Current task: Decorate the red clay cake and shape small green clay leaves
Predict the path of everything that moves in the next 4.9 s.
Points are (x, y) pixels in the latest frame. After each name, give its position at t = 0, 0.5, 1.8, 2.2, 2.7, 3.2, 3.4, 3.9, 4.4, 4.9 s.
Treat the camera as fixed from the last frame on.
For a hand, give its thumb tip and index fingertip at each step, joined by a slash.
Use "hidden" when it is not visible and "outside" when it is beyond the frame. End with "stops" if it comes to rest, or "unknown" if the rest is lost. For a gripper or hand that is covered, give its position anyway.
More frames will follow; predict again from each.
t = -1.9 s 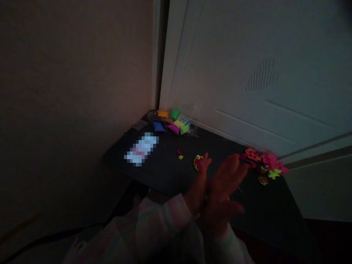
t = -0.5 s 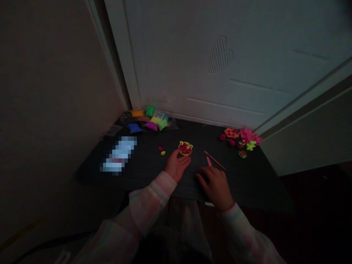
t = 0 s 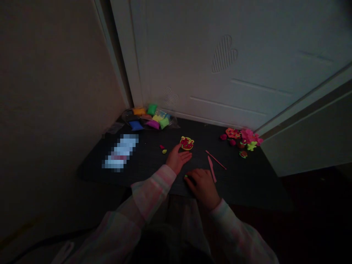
left hand: (180, 145)/(184, 145) (147, 154)/(146, 150) (149, 155)/(148, 151) (149, 155)/(149, 152) (150, 156)/(150, 152) (150, 156)/(150, 152) (150, 156)/(150, 152) (151, 156)/(151, 152) (162, 162)/(162, 155) (182, 173)/(183, 172)
right hand: (187, 179)/(187, 177) (177, 158)/(178, 157) (171, 160)/(172, 158) (173, 157)/(174, 155) (183, 150)/(182, 149) (171, 160)/(173, 159) (172, 158)/(174, 157) (171, 159)/(173, 158) (198, 155)/(198, 152) (216, 175)/(215, 176)

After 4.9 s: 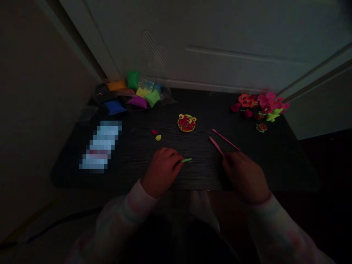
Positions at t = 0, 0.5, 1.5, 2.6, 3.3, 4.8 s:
light green clay piece: (186, 160) (182, 158) (182, 159) (180, 158) (183, 156) (178, 158)
pink plastic clay knife: (217, 147) (201, 156) (186, 166) (191, 161) (190, 161) (188, 157)
left hand: (182, 163)/(183, 160) (180, 166)/(179, 160) (180, 165)/(179, 162) (181, 165)/(177, 159) (182, 161)/(181, 158) (176, 160)/(175, 158)
right hand: (225, 159)/(224, 159) (210, 169)/(208, 167) (193, 177)/(195, 180) (200, 170)/(202, 171) (199, 169)/(201, 171) (196, 166)/(201, 171)

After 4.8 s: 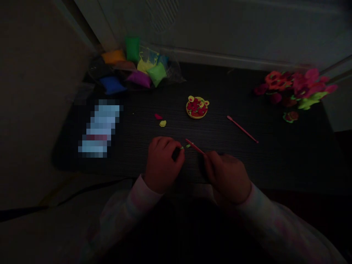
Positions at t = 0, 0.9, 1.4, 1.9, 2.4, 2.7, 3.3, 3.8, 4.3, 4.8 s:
light green clay piece: (185, 147) (189, 145) (191, 144) (189, 145) (174, 144) (175, 144) (176, 154) (178, 170) (179, 171) (199, 166)
pink plastic clay knife: (196, 148) (198, 150) (195, 149) (194, 147) (227, 137) (228, 153) stops
left hand: (182, 150)/(181, 148) (190, 149)/(188, 145) (189, 148)/(188, 146) (189, 148)/(187, 146) (175, 147)/(174, 139) (174, 145)/(176, 142) (186, 163)/(185, 158) (161, 126)/(193, 126) (157, 134)/(194, 129) (133, 136)/(161, 131)
right hand: (204, 158)/(209, 163) (204, 160)/(208, 165) (204, 161)/(205, 165) (204, 159)/(207, 164) (232, 150)/(232, 139) (220, 153)/(219, 141) (189, 169)/(180, 158) (188, 186)/(174, 170) (183, 173)/(180, 168) (209, 168)/(203, 161)

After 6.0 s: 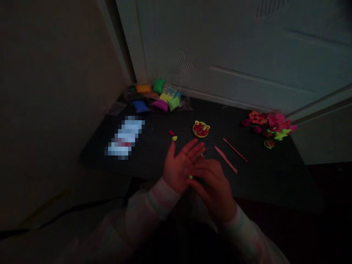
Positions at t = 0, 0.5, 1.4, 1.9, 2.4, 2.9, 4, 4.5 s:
light green clay piece: (191, 177) (198, 150) (203, 157) (207, 162) (202, 161) (201, 160) (207, 169) (206, 169)
left hand: (174, 142)/(196, 140) (180, 124)/(208, 115) (183, 127)/(201, 114) (183, 127)/(202, 115) (187, 130)/(216, 122) (181, 132)/(211, 127) (190, 146)/(192, 146) (193, 152)/(194, 154)
right hand: (189, 181)/(191, 177) (242, 162)/(227, 127) unknown

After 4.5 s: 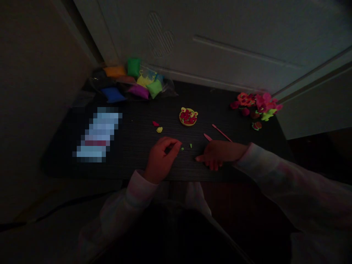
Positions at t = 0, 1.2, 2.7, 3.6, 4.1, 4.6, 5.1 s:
light green clay piece: (196, 159) (197, 159) (195, 153) (174, 139) stops
tiny green clay bit: (191, 146) (191, 146) (191, 146) (191, 146) (196, 150) (202, 155) hidden
left hand: (180, 144)/(181, 146) (180, 144)/(182, 146) (193, 158)/(193, 156) (173, 139)/(173, 140) (164, 137)/(165, 136) (166, 149)/(168, 148) (166, 144)/(168, 141)
right hand: (194, 160)/(209, 167) (194, 161)/(207, 167) (198, 157)/(195, 154) (201, 149)/(198, 146) (193, 146)/(190, 147) (195, 156)/(198, 157) (192, 149)/(188, 148)

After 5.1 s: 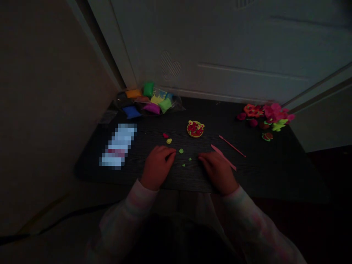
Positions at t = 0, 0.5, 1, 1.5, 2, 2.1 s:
light green clay piece: (181, 151) (183, 151) (198, 153) (198, 157) stops
left hand: (175, 154)/(177, 152) (182, 149)/(184, 150) (196, 155)/(195, 153) (195, 160)/(195, 153) stops
right hand: (200, 160)/(196, 158) (198, 156)/(195, 151) (199, 157)/(197, 156) (200, 160)/(198, 160) stops

